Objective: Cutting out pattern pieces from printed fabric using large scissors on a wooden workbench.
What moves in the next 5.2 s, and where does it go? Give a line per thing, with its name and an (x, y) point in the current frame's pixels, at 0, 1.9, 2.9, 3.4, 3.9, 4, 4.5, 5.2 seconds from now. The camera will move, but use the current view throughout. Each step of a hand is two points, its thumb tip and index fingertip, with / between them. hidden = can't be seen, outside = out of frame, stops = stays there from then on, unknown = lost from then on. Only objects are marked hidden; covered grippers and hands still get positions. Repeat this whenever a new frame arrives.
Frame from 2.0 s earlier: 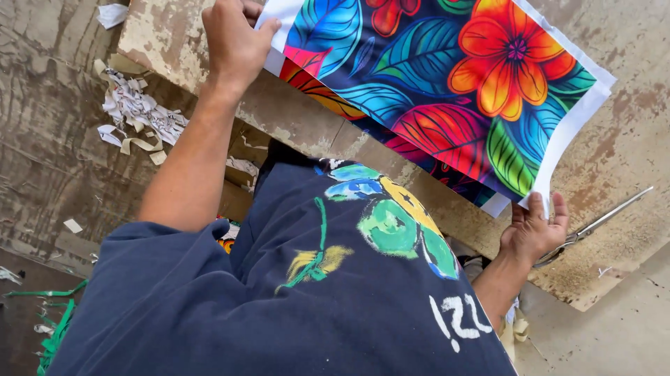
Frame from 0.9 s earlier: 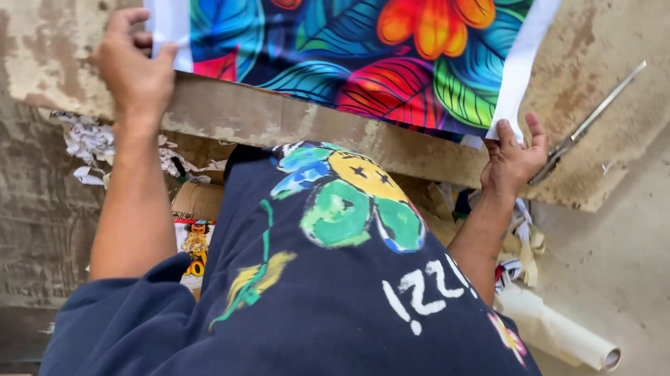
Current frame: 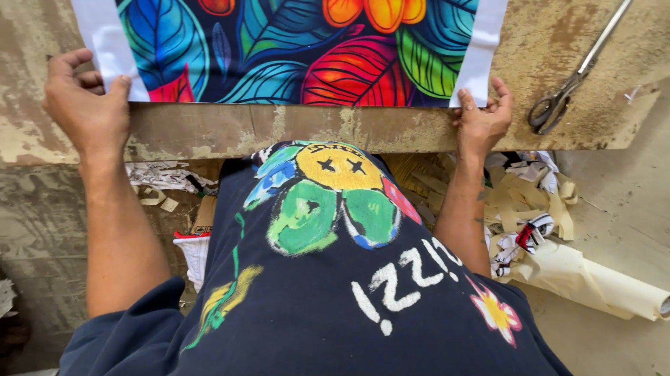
orange flower print fabric panel with white border: (298, 31) outside stops
leaf print fabric panel with white border: hidden hidden hidden outside outside outside outside (286, 10)
left hand: (121, 74)/(90, 54) outside unknown

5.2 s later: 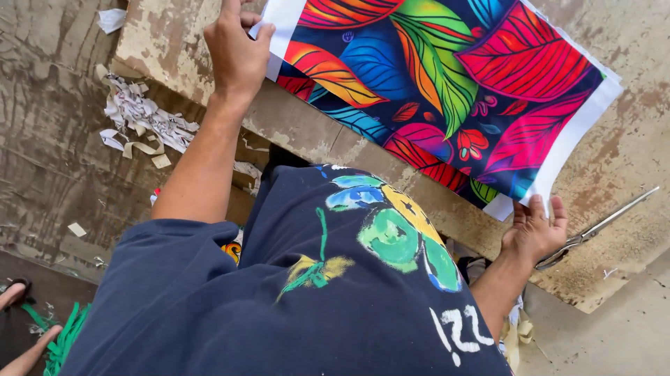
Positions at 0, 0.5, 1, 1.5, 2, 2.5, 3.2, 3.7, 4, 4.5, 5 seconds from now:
leaf print fabric panel with white border: (445, 78) (432, 85) (426, 90) (405, 94) (409, 94) (403, 92) (431, 93) stops
leaf print cut sleeve piece: hidden hidden hidden hidden hidden hidden hidden outside outside (517, 157) (604, 61)
left hand: (271, 26)/(254, 0) (265, 48)/(249, 19) (261, 51)/(251, 26) (262, 44)/(249, 17) (264, 46)/(251, 18) (263, 43)/(250, 19) (378, 28)/outside outside (543, 33)/(565, 41) (399, 107)/(398, 109) outside
right hand: (536, 196)/(554, 200) (513, 201)/(529, 204) (508, 204)/(524, 209) (514, 207)/(530, 213) (507, 204)/(523, 211) (505, 204)/(522, 208) (517, 123)/(557, 108) (558, 67)/(577, 57) (497, 98)/(631, 41) (547, 201)/(545, 186) (619, 121)/(648, 126)

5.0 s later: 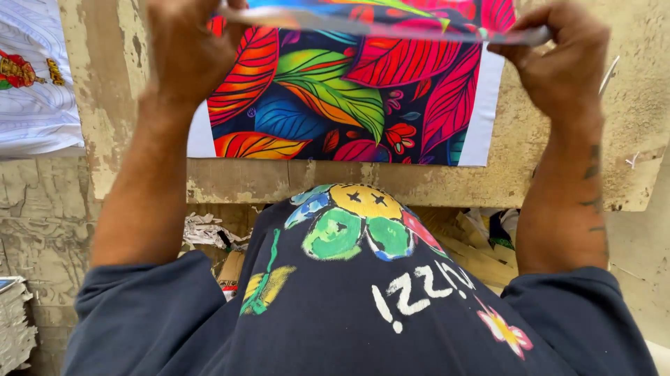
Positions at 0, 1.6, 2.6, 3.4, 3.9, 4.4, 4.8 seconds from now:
leaf print cut sleeve piece: (377, 19) (342, 108) (342, 99) (342, 105) (334, 108) (338, 105) (340, 108)
left hand: (239, 9)/(236, 8) (237, 151)/(250, 150) (205, 88)/(194, 79) (255, 142)/(247, 105) (251, 132)/(240, 91) (244, 111)/(232, 75) (251, 124)/(242, 86)
right hand: (488, 36)/(512, 26) (429, 159)/(423, 150) (444, 83)/(455, 92) (447, 84)/(456, 92) (451, 90)/(456, 95) (451, 115)/(458, 121) (430, 157)/(437, 164)

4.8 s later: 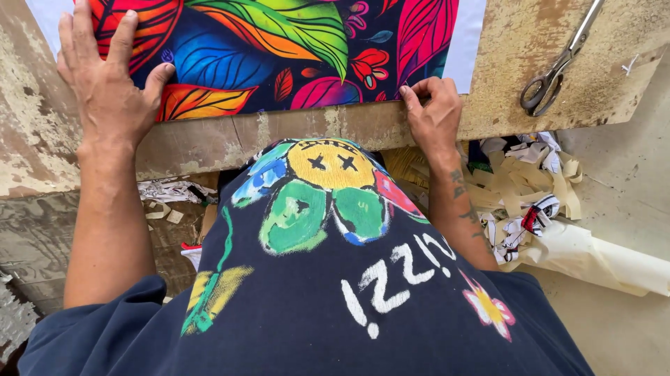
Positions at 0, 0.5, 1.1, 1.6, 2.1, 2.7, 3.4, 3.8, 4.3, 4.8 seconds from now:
leaf print cut sleeve piece: (283, 31) (279, 17) stops
left hand: (167, 68)/(134, 12) (166, 65)/(133, 12) (168, 66)/(135, 13) (165, 66)/(132, 12) (159, 55)/(118, 5) (171, 36)/outside (119, 42)/(64, 4) (135, 30)/outside outside/(111, 9) (146, 20)/outside
right hand: (405, 87)/(413, 95) (405, 94)/(422, 89) (439, 94)/(439, 77) (463, 81)/(469, 90) (454, 70)/(465, 67) (379, 32)/outside (396, 30)/outside (390, 32)/outside stops

